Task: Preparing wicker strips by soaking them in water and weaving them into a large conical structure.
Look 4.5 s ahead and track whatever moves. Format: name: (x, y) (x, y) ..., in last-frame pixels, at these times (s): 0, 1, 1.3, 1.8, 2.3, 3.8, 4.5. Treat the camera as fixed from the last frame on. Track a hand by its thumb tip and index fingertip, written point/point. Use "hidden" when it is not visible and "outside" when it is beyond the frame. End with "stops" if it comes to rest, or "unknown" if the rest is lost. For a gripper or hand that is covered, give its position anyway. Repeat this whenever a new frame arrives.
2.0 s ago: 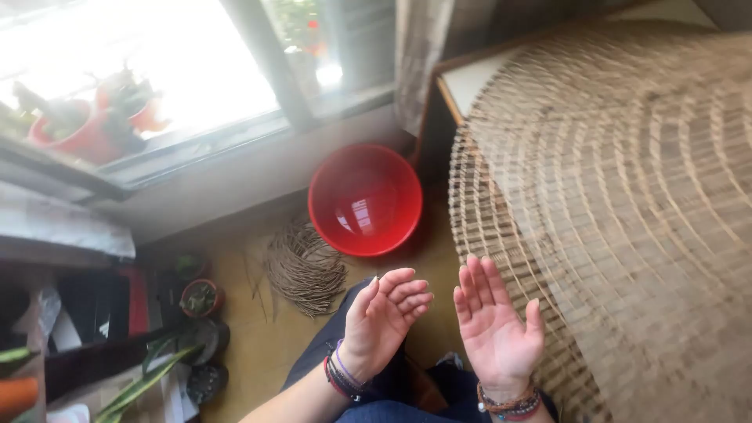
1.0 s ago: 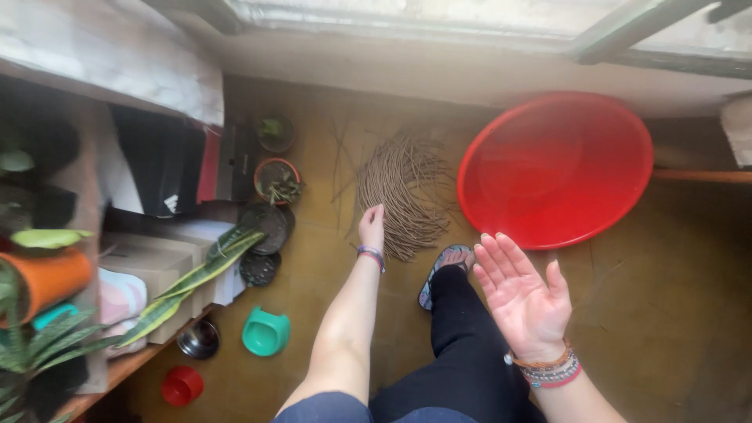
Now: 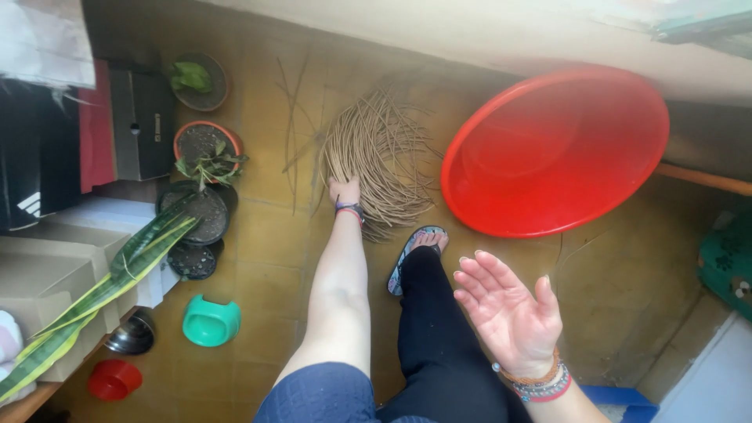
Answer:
bundle of wicker strips: (343, 174) (344, 224) (382, 338) outside outside outside outside
left hand: (355, 171)/(341, 176) (360, 215)/(364, 238) (408, 325)/(410, 336) outside outside outside outside
right hand: (544, 277)/(481, 256) (416, 328)/(420, 289) (388, 361)/(408, 326) outside outside outside outside

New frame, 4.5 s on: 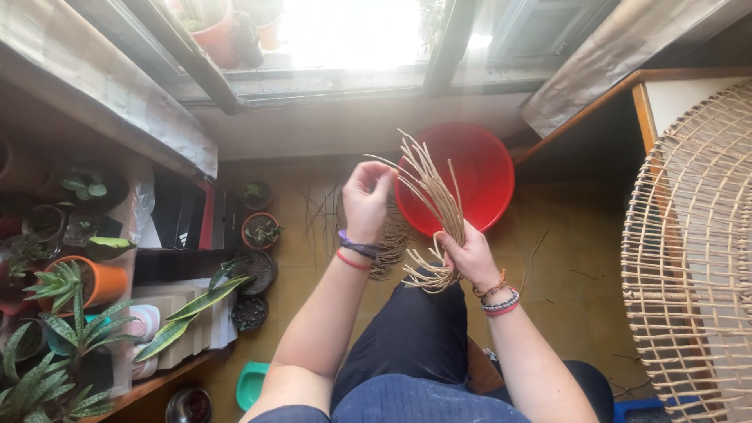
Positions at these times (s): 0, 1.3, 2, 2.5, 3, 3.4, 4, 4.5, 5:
bundle of wicker strips: (450, 219) (458, 180) (448, 200) (447, 208) (455, 177) (466, 162) (560, 138) outside outside
left hand: (395, 168)/(391, 166) (428, 192)/(420, 194) (430, 209)/(425, 211) (427, 219)/(422, 221) (441, 199)/(435, 203) (452, 190)/(446, 194) (502, 162)/(494, 158) outside outside
right hand: (435, 234)/(444, 245) (485, 208)/(487, 202) (475, 207)/(479, 213) (469, 214)/(472, 220) (482, 201)/(487, 204) (483, 196)/(489, 196) (554, 202)/(566, 193) outside outside

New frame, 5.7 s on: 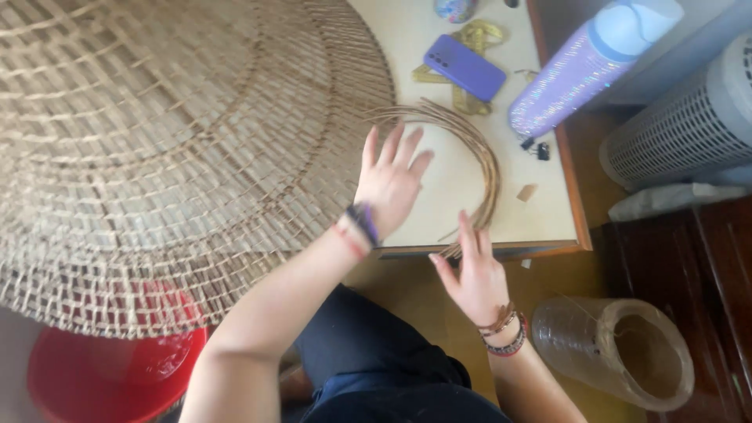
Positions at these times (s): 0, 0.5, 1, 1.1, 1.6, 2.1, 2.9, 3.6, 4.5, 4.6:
bundle of wicker strips: hidden hidden hidden hidden hidden outside outside outside outside (128, 412)
left hand: (418, 190)/(428, 156) (145, 401)/(127, 390) outside outside outside outside outside outside outside outside
right hand: (432, 255)/(462, 211) (202, 393)/(170, 365) outside outside outside outside outside outside (135, 398)/(146, 386) (141, 384)/(153, 371)

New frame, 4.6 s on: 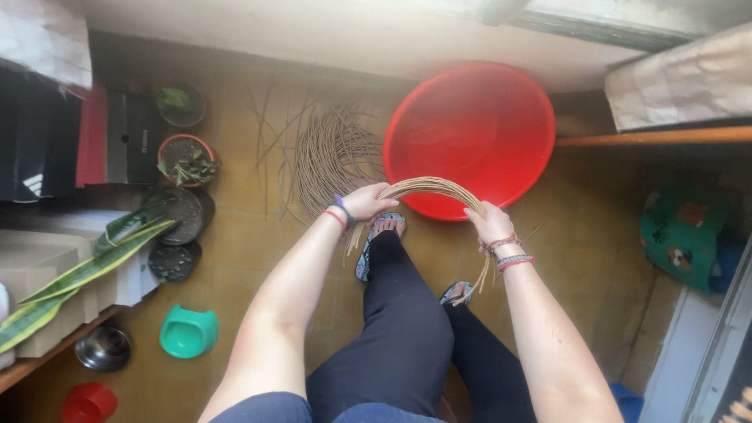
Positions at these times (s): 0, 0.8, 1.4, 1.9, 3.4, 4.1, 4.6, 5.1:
bundle of wicker strips: (430, 184) (444, 175) (443, 179) (442, 175) (498, 162) (455, 158) (435, 121) (437, 123)
single wicker strip: hidden hidden hidden hidden hidden (519, 121) (471, 186) (441, 184)
left hand: (396, 202)/(394, 199) (420, 172)/(416, 176) (418, 175)/(411, 176) (418, 176)/(412, 177) (448, 178)/(441, 171) (418, 180)/(407, 178) (396, 155)/(388, 153) (409, 155)/(399, 154)
right hand: (465, 211)/(471, 218) (475, 198)/(482, 201) (466, 196)/(471, 203) (462, 192)/(469, 195) (530, 192)/(544, 172) (527, 152)/(518, 150) (476, 182)/(473, 183) (446, 185)/(448, 184)

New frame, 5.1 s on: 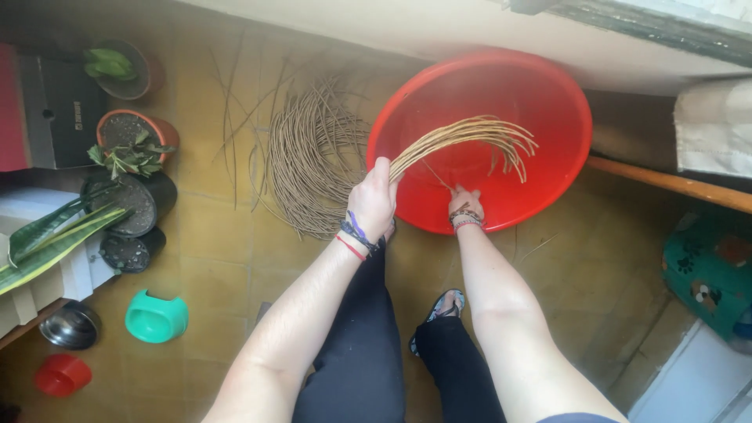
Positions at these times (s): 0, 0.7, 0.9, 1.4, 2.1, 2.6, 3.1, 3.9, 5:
bundle of wicker strips: (444, 135) (480, 159) (474, 162) outside outside outside outside outside outside
single wicker strip: (447, 186) (576, 290) (678, 387) outside outside hidden hidden hidden hidden
left hand: (402, 175)/(390, 171) (400, 218)/(387, 207) (386, 226)/(372, 214) outside outside outside outside outside outside
right hand: (452, 188)/(455, 186) (566, 320)/(566, 291) outside/(645, 387) outside outside outside outside outside outside

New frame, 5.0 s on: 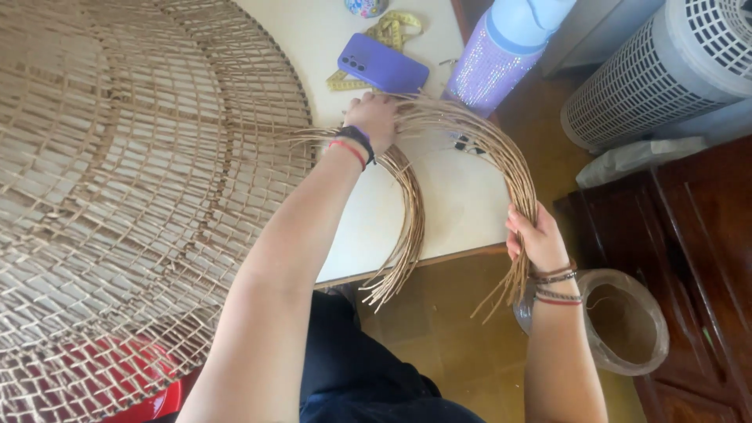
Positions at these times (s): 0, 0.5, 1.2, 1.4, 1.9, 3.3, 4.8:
bundle of wicker strips: (499, 147) (496, 161) (461, 143) (458, 141) (449, 130) stops
single wicker strip: hidden hidden hidden hidden (416, 187) outside outside
purple smartphone: (383, 66) (392, 43) (394, 51) stops
yellow measuring tape: (378, 53) (397, 64) (399, 78) stops
left hand: (394, 125)/(393, 112) (377, 84)/(410, 82) (506, 88)/(473, 14) (501, 95)/(467, 13) (379, 236)/(382, 223) outside outside
right hand: (510, 211)/(511, 211) (508, 220)/(510, 226) (468, 183)/(476, 192) (466, 177)/(483, 178) (410, 190)/(420, 191) (299, 342)/(276, 359) outside

